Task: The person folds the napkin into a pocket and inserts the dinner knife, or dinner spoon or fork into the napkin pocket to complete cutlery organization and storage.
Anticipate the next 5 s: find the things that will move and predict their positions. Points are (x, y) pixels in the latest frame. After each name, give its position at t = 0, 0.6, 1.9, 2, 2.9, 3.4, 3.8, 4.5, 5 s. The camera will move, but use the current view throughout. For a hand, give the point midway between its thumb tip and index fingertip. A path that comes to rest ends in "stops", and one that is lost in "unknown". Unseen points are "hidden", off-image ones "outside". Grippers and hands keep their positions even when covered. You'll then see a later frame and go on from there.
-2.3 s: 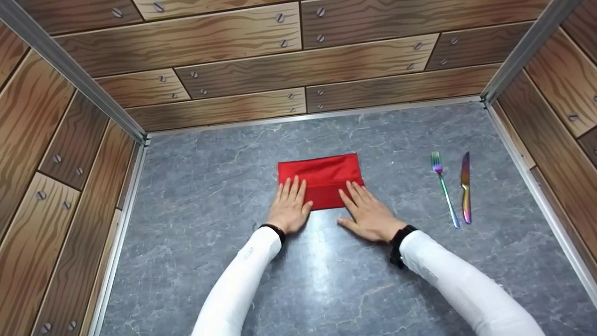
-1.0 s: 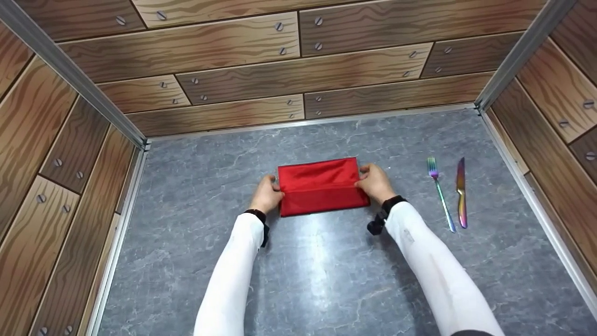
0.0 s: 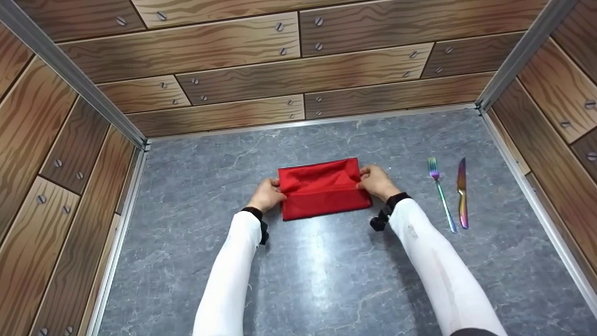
red cloth napkin: (322, 189) (324, 192) (322, 204) stops
left hand: (292, 197) (294, 200) (305, 220) (305, 221) (306, 218) (333, 221) (333, 222) (332, 209) (328, 215)
right hand: (365, 186) (367, 188) (364, 199) (359, 205) (355, 220) (355, 220) (345, 212) (339, 210) (338, 215)

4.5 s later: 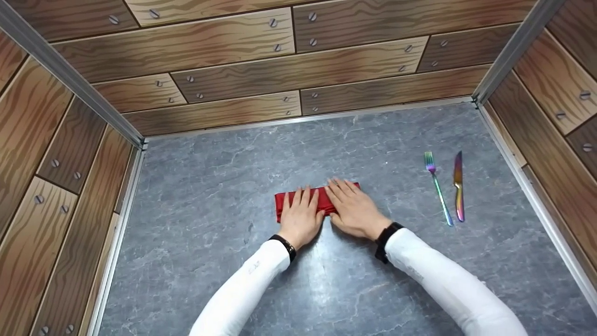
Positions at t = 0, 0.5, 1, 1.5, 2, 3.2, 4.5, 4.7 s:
left hand: (329, 204) (325, 210) (323, 214) (323, 217) (322, 216) (309, 215) (302, 198) (301, 204)
right hand: (336, 205) (335, 210) (339, 210) (342, 206) (342, 211) (343, 211) (315, 202) (315, 199)

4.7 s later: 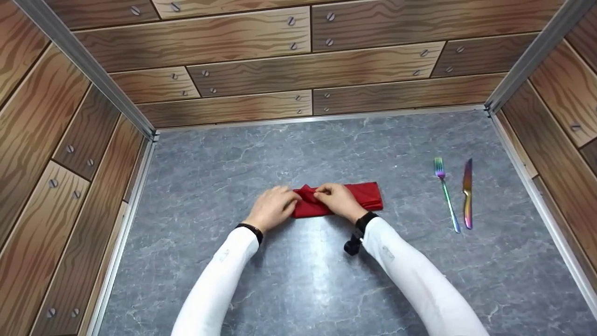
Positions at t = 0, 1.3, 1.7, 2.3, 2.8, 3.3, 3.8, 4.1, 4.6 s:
right hand: (322, 199) (323, 201) (318, 203) (318, 210) (317, 212) (317, 205) (311, 209) (310, 210) (319, 206)

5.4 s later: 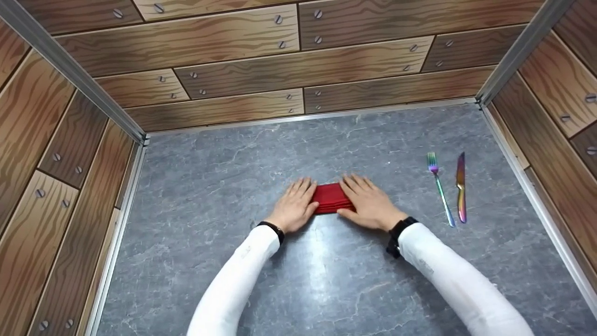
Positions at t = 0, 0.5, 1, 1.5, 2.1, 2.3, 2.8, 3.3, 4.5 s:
left hand: (324, 196) (323, 195) (323, 196) (323, 196) (324, 197) (322, 195) (300, 189) (302, 202) (297, 208)
right hand: (346, 200) (349, 211) (351, 204) (352, 206) (353, 206) (353, 205) (368, 188) (366, 199) (365, 197)

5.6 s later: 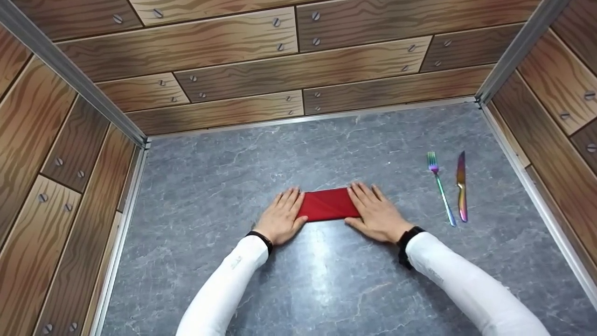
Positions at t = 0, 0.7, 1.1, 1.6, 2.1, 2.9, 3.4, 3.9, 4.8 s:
iridescent metal fork: (440, 187) (440, 187) (440, 187) (440, 187) (440, 187) (440, 187) (442, 189) (440, 187) (391, 175)
left hand: (314, 208) (309, 219) (317, 233) (339, 252) (339, 250) (340, 244) (383, 230) (420, 235) (393, 209)
right hand: (355, 207) (363, 219) (363, 203) (343, 187) (335, 185) (361, 181) (447, 182) (443, 190) (395, 172)

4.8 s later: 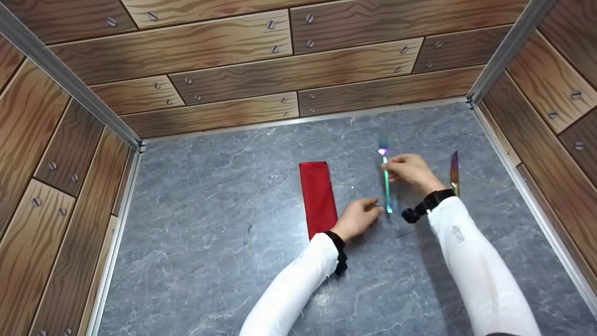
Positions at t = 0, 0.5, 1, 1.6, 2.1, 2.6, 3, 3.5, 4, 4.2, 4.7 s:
iridescent metal fork: (386, 175) (358, 175) (338, 175) (318, 164) (311, 178) (309, 194) stops
left hand: (388, 208) (368, 211) (346, 227) (336, 264) unknown
right hand: (390, 171) (363, 172) (344, 171) (326, 159) (319, 176) (318, 191) (319, 194) (318, 195) (335, 185) (372, 177) (453, 181)

